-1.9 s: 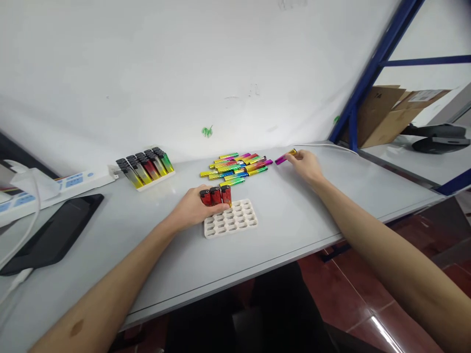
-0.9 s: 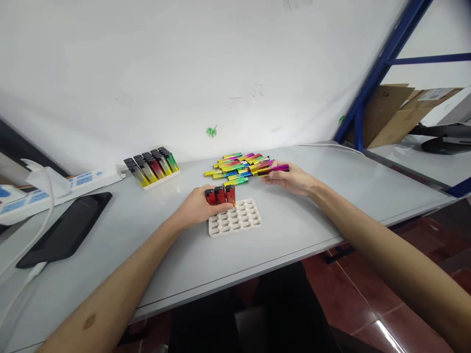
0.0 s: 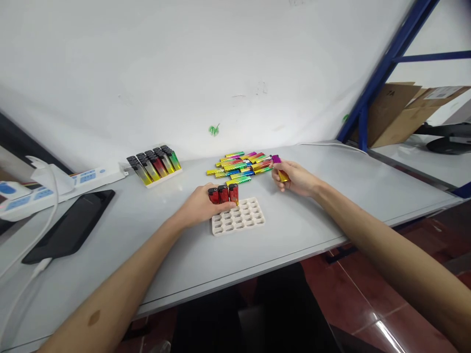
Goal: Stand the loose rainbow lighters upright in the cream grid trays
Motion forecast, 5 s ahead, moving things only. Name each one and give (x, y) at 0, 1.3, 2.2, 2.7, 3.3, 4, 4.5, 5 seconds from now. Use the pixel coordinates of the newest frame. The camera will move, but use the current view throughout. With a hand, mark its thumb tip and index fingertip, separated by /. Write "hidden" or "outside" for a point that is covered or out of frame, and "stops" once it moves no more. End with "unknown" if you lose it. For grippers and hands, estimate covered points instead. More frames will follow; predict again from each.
purple and gold lighter: (280, 169) (282, 169) (252, 190) (253, 194) stops
green and gold lighter: (239, 180) (239, 180) (239, 180) (239, 180) (248, 180) (273, 173) (278, 172) (273, 177)
left hand: (238, 205)/(221, 201) (238, 206)/(221, 202) (244, 209)/(233, 203) (244, 209)/(232, 204) (234, 212)/(223, 209) (232, 223)/(219, 210) stops
right hand: (271, 167)/(275, 171) (278, 155)/(281, 175) (251, 189)/(254, 180) (251, 198)/(251, 198) (254, 185)/(256, 182) (267, 160)/(276, 179) (271, 158)/(281, 178) (268, 161)/(266, 178)

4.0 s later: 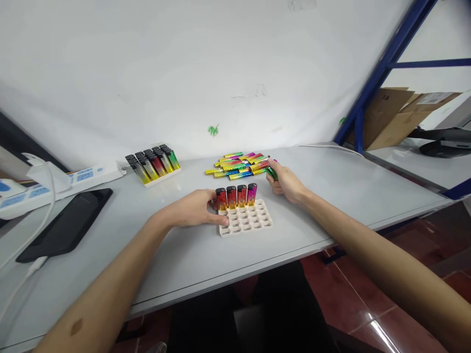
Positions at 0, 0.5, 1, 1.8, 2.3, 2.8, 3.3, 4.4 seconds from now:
green and gold lighter: (272, 174) (276, 172) (271, 177) (262, 191) stops
red and gold lighter: (260, 171) (260, 171) (260, 171) (260, 171) (260, 171) (260, 171) (271, 168) (281, 169)
right hand: (265, 160)/(274, 179) (269, 159)/(279, 178) (267, 162)/(264, 178) (259, 187)/(264, 180) (267, 169)/(263, 182) (267, 176)/(269, 167) (267, 168)/(271, 168) (279, 155)/(285, 173)

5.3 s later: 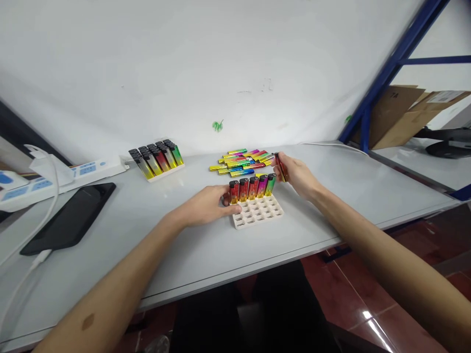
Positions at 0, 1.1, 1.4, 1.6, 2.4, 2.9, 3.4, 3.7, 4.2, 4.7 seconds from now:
red and gold lighter: (280, 168) (229, 196) (234, 193) stops
green and gold lighter: (267, 176) hidden hidden (272, 176) (291, 168) (286, 170) (284, 172) (280, 173) (288, 154) (250, 196)
left hand: (242, 208)/(231, 205) (239, 209)/(237, 208) (241, 207)/(229, 206) (241, 206)/(227, 205) (241, 204)/(228, 205) (242, 205)/(230, 205) (242, 205)/(230, 205) (242, 206)/(230, 205) (244, 205)/(232, 200) (243, 205)/(238, 198)
right hand: (279, 152)/(278, 169) (234, 197)/(236, 195) (268, 159)/(270, 164) (276, 180)/(278, 175) (282, 155)/(285, 160) (282, 159)/(291, 176) (279, 160)/(289, 178) (277, 158)/(276, 177) (295, 147)/(293, 154) (256, 195)/(255, 189)

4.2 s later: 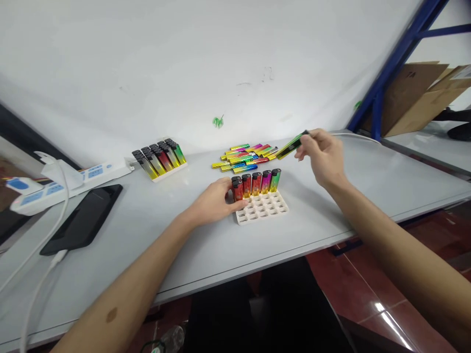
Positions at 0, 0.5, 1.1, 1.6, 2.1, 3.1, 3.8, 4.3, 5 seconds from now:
cream grid tray: (261, 206) (257, 209) (259, 207) (259, 207) (254, 209) stops
green and gold lighter: (292, 146) (254, 192) (252, 188) (246, 189) (239, 191) stops
blue and gold lighter: (257, 162) (257, 162) (257, 162) (257, 162) (252, 166) (281, 159) (278, 162) (283, 160) (249, 190)
left hand: (248, 201)/(236, 196) (247, 202)/(242, 194) (252, 202)/(244, 192) (254, 199)/(247, 191) (248, 202)/(238, 196) (248, 203)/(240, 195) (248, 205)/(240, 195) (250, 206)/(241, 194) (250, 207)/(244, 197)
right hand: (300, 138)/(298, 146) (259, 191)/(258, 185) (254, 187)/(254, 176) (256, 186)/(247, 181) (260, 170)/(255, 163) (276, 145)/(282, 163) (274, 151)/(283, 169) (279, 148)/(286, 159) (251, 195)/(256, 184)

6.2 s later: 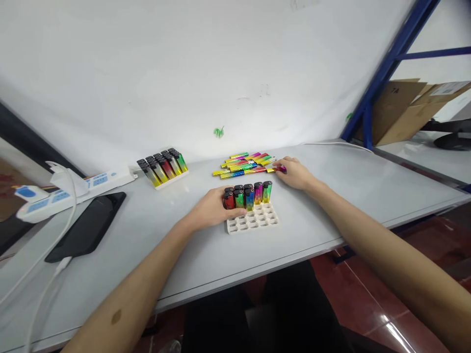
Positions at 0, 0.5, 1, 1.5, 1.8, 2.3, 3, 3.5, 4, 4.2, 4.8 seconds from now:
purple and gold lighter: (276, 169) (282, 158) (279, 170) (279, 171) (281, 170) (279, 173) (281, 174) (269, 191) (259, 196) stops
red and gold lighter: (255, 171) (255, 171) (255, 171) (255, 171) (255, 171) (255, 171) (255, 171) (255, 171) (255, 171) (255, 171) (265, 175)
right hand: (278, 172)/(273, 166) (280, 162)/(281, 161) (273, 158)/(270, 170) (273, 158)/(277, 174) (276, 161)/(281, 174) (274, 164)/(277, 177) (279, 160)/(282, 170) (269, 185)/(270, 181) (260, 197)/(261, 187) (266, 173)/(262, 175) (264, 178)/(262, 167)

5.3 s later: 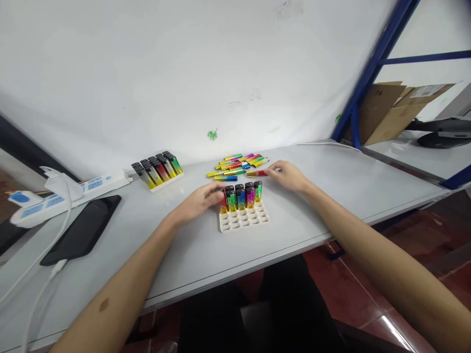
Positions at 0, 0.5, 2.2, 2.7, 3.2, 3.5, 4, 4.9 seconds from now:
red and gold lighter: (258, 174) (274, 174) hidden (261, 194) stops
blue and gold lighter: (225, 178) (225, 178) (225, 178) (225, 178) (229, 177) (223, 184) (192, 174) (190, 169)
left hand: (226, 193)/(230, 192) (211, 190)/(209, 189) (210, 193)/(210, 191) (210, 193)/(210, 192) (224, 188)/(230, 179) (218, 196)/(221, 189) (190, 158)/(198, 175) (194, 150)/(197, 161)
right hand: (265, 170)/(268, 175) (267, 158)/(266, 170) unknown

